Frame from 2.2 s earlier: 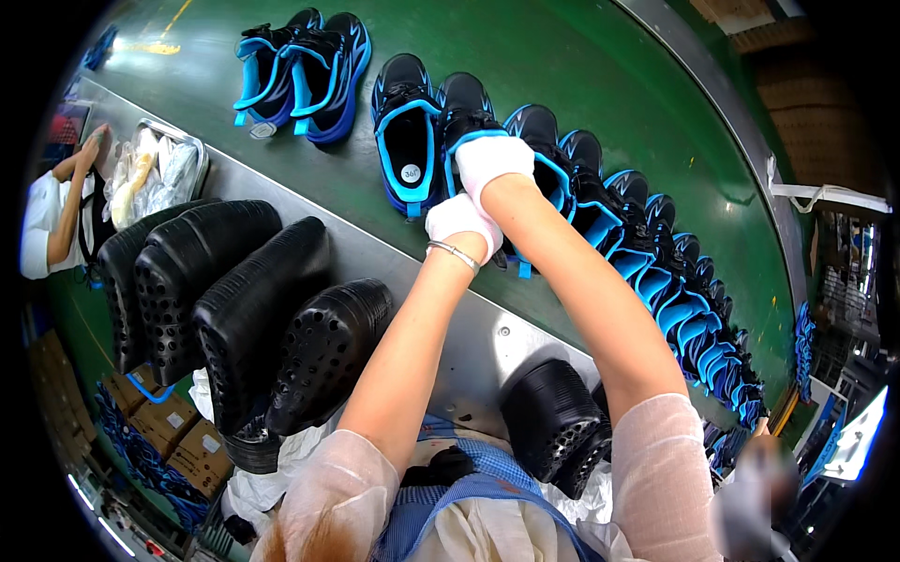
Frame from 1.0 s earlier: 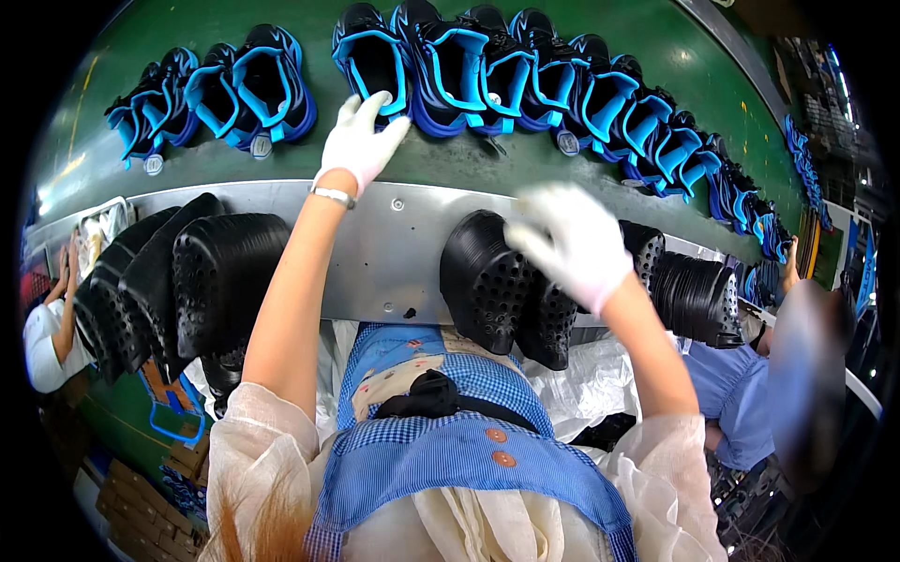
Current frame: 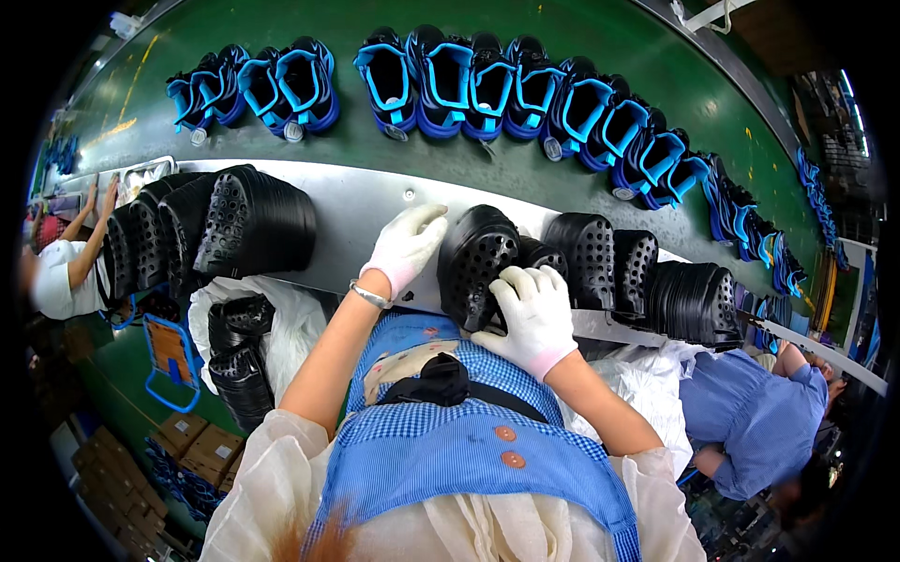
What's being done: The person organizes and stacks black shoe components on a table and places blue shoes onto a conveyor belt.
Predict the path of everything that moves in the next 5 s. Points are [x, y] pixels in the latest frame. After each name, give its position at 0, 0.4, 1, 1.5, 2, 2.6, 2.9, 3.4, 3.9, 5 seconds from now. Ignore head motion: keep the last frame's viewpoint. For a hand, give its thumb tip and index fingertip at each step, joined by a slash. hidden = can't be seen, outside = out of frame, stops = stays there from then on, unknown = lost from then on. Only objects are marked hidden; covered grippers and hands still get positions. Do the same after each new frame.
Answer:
black and blue sneaker: [385, 84] [385, 84] [385, 84] [381, 69] [392, 75] [386, 78] [353, 76] [335, 78] stops
black perforated shoe insert: [482, 274] [491, 276] [409, 208] [393, 94] hidden hidden hidden hidden hidden hidden
black perforated shoe insert: hidden hidden hidden hidden hidden hidden [538, 256] [549, 297] [561, 297] [396, 134]
left hand: [440, 221]/[443, 213] [451, 228]/[452, 222] [393, 160]/[401, 164] [379, 122]/[377, 102] [404, 119]/[402, 123] [409, 116]/[400, 119] [370, 108]/[362, 107] [440, 201]/[440, 184] [477, 210]/[486, 195] [383, 124]/[395, 120]
right hand: [483, 335]/[499, 287] [492, 337]/[509, 292] [411, 258]/[440, 211] [397, 93]/[434, 97] [373, 78]/[388, 79] [359, 65]/[365, 55] [483, 127]/[488, 118] [537, 358]/[561, 309] [544, 353]/[564, 312] [404, 174]/[448, 163]

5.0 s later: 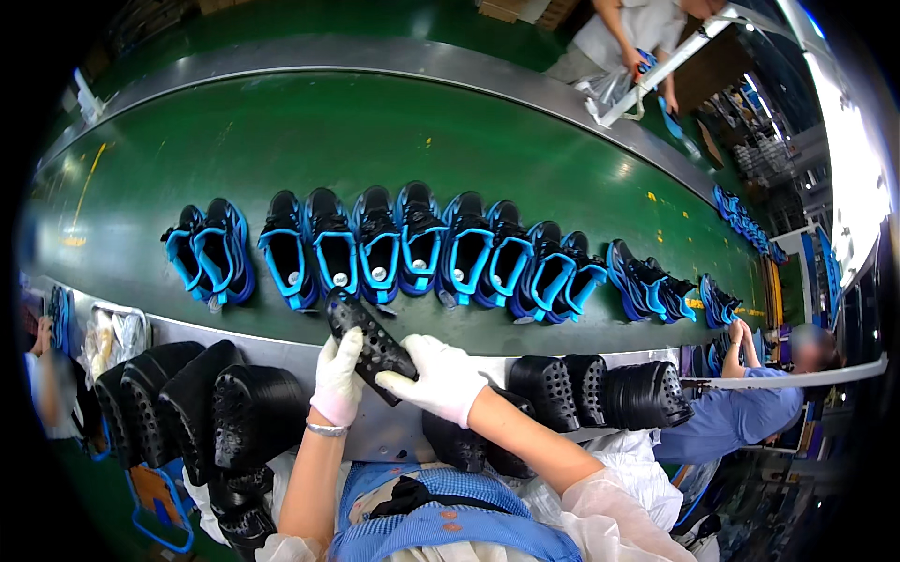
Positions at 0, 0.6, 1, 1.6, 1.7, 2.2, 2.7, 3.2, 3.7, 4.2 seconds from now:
black and blue sneaker: [287, 250] [287, 250] [287, 250] [287, 250] [287, 250] [287, 250] [257, 245] [235, 243] stops
black and blue sneaker: [332, 242] [332, 242] [325, 233] [331, 239] [335, 235] [328, 237] [306, 239] [282, 241] stops
black and blue sneaker: [377, 242] [377, 242] [377, 242] [377, 242] [377, 242] [377, 242] [377, 242] [355, 240] [350, 255] [350, 255]
black perforated shoe insert: [370, 346] [344, 304] [336, 250] hidden hidden hidden hidden hidden hidden hidden
left hand: [354, 330]/[361, 321] [340, 295]/[340, 301] [356, 294]/[350, 281] [353, 291]/[349, 291] [359, 283]/[354, 284] [346, 294]/[343, 297] [330, 278]/[318, 261] [382, 283]/[368, 272] [397, 376]/[389, 360] [467, 396]/[488, 395]
right hand: [382, 378]/[412, 356] [360, 317]/[385, 318] [353, 249]/[380, 253] [323, 255]/[327, 256] [313, 223]/[314, 214] [323, 243]/[324, 238] [363, 279]/[366, 274] [498, 477]/[508, 434] [486, 470]/[496, 435] [496, 478]/[501, 439]

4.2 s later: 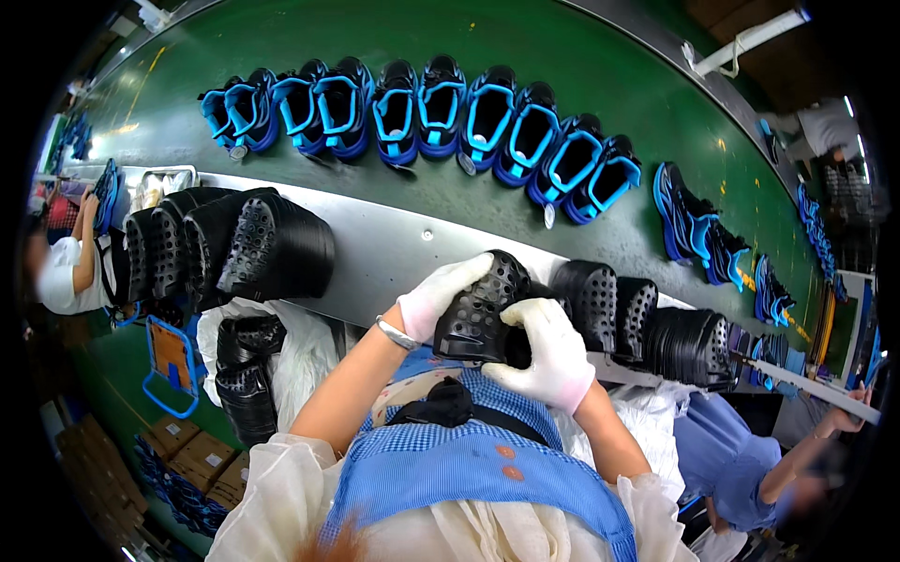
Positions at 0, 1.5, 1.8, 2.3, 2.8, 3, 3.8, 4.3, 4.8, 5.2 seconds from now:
black and blue sneaker: [395, 112] [386, 98] [387, 99] [412, 105] [410, 104] [416, 109] [404, 109] [397, 114] [376, 98] [367, 102]
black perforated shoe insert: [480, 306] [393, 104] [394, 111] [446, 129] hidden hidden hidden hidden hidden hidden
left hand: [485, 257]/[511, 269] [408, 140]/[396, 132] [403, 141]/[391, 136] [421, 123]/[402, 98] [419, 90]/[411, 76] [404, 146]/[399, 139] [430, 163]/[428, 163] [413, 160]/[409, 156] [383, 136]/[379, 120] [428, 193]/[430, 169]
right hand: [493, 363]/[510, 316] [402, 101]/[426, 99] [389, 101]/[419, 111] [444, 122]/[468, 140] [428, 119]/[441, 117] [409, 120]/[425, 126] [412, 121]/[416, 124] [416, 120]/[426, 126] [572, 388]/[590, 359] [551, 394]/[571, 350]

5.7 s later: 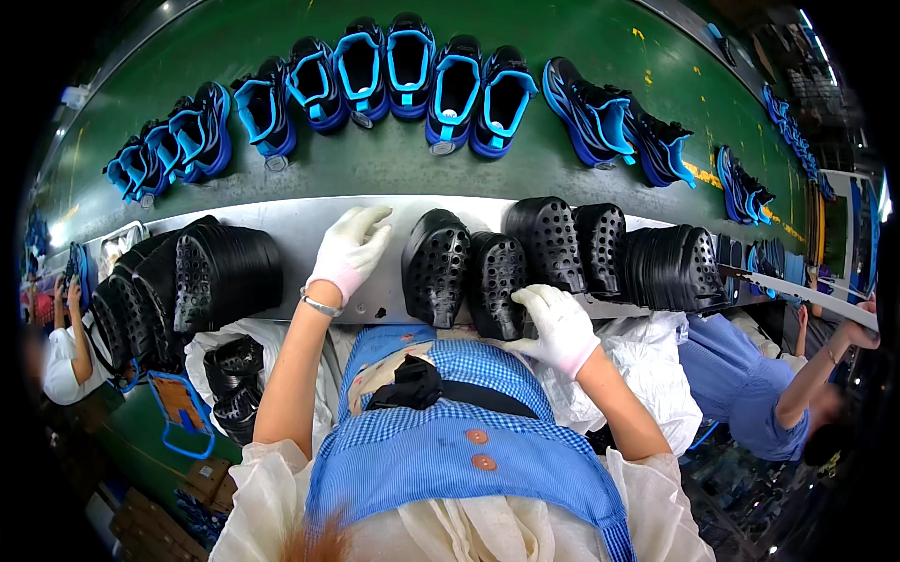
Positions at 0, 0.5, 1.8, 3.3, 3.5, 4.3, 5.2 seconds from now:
black and blue sneaker: [266, 110] [266, 110] [266, 110] [266, 110] [266, 110] [266, 110] [210, 119]
black and blue sneaker: [316, 86] [316, 86] [293, 86] [297, 100] [295, 99] [279, 98] [257, 137]
black perforated shoe insert: [498, 285] [411, 237] [328, 91] [317, 119] [321, 114] [340, 90] [563, 279]
left hand: [382, 230]/[385, 213] [394, 199]/[451, 197] [338, 118]/[333, 110] [336, 137]/[329, 143] [335, 136]/[327, 143] [309, 112]/[303, 118] [225, 125]/[192, 128]
right hand: [511, 345]/[520, 297] [445, 317]/[445, 236] [315, 85]/[346, 81] [302, 96]/[322, 101] [320, 117]/[322, 115] [373, 80]/[390, 88] [595, 336]/[598, 289]

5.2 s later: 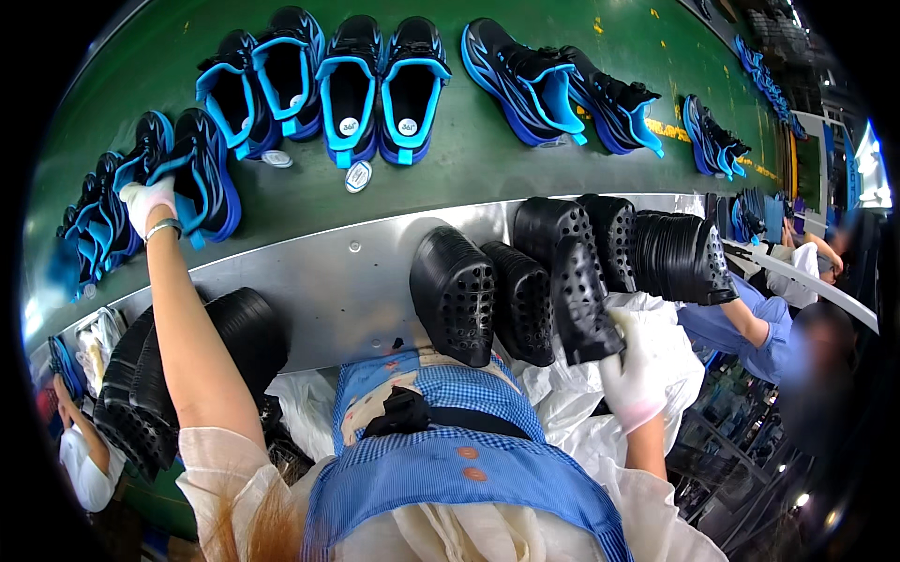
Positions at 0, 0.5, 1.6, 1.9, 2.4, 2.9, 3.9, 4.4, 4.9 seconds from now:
black and blue sneaker: [148, 169] [196, 144] [285, 146] [293, 149] [260, 155] stops
black and blue sneaker: [204, 176] [261, 152] [336, 144] stops
black perforated shoe insert: hidden hidden hidden [305, 167] [480, 312] [470, 304] [481, 318] stops
black perforated shoe insert: [581, 299] [522, 313] [537, 315] stops
black perforated shoe insert: hidden hidden hidden hidden [710, 262] [710, 262] [717, 265] [723, 264] [749, 267]
left hand: [165, 174]/[130, 187] [226, 146]/[214, 127] [317, 183]/[293, 171] [311, 188]/[286, 171] [296, 201]/[260, 179] [469, 363]/[487, 318] [439, 338]/[441, 295] [448, 299]/[457, 248] [462, 294]/[469, 256]
right hand: [616, 350]/[617, 308] [544, 372]/[553, 315] [306, 161]/[309, 153] [317, 149]/[326, 141] [523, 354]/[513, 306] [611, 309]/[616, 285] [718, 302]/[735, 281] [723, 289]/[734, 261] [747, 297]/[764, 279]

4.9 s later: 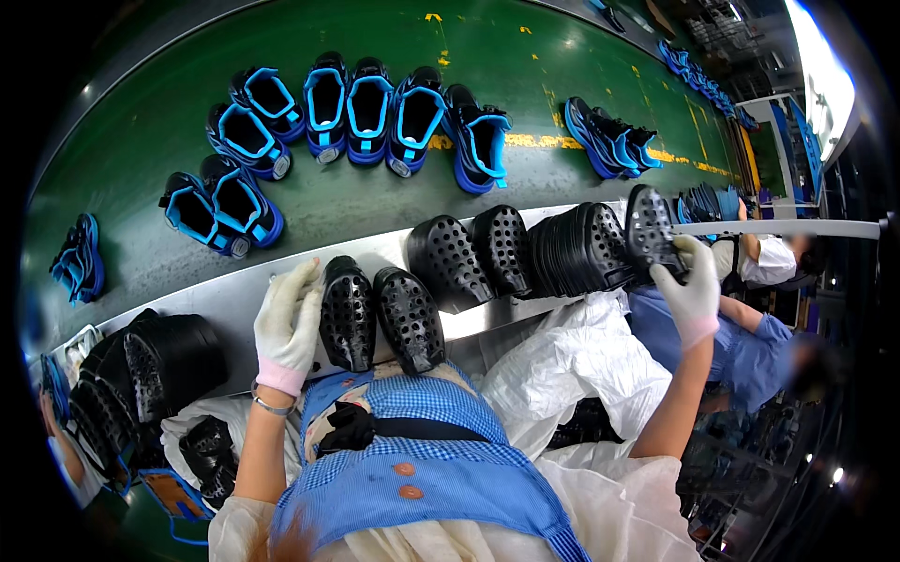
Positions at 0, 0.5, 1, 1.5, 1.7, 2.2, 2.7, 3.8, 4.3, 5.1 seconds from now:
black and blue sneaker: [202, 215] [202, 215] [202, 215] [196, 211] [200, 211] [190, 210] [162, 224] [154, 230] stops
black perforated shoe insert: [651, 235] [276, 267] [208, 223] hidden hidden hidden hidden hidden hidden hidden
black perforated shoe insert: [607, 246] [607, 246] [607, 246] [607, 246] [607, 246] [607, 246] [607, 246] [578, 241] [583, 238] [352, 240]
left hand: [311, 292]/[313, 260] [233, 230]/[251, 226] [223, 250]/[210, 237] [242, 226]/[244, 231] [249, 227]/[252, 233] [241, 246]/[236, 244] [195, 249]/[190, 249] [220, 296]/[218, 282] [223, 305]/[220, 292] [268, 284]/[298, 217]
right hand: [660, 269]/[676, 242] [290, 298]/[299, 245] [205, 224]/[231, 206] [201, 229]/[214, 213] [205, 226]/[215, 220] [189, 238]/[199, 230] [659, 246]/[659, 231] [599, 275]/[614, 257] [601, 271]/[616, 256] [395, 302]/[400, 249]

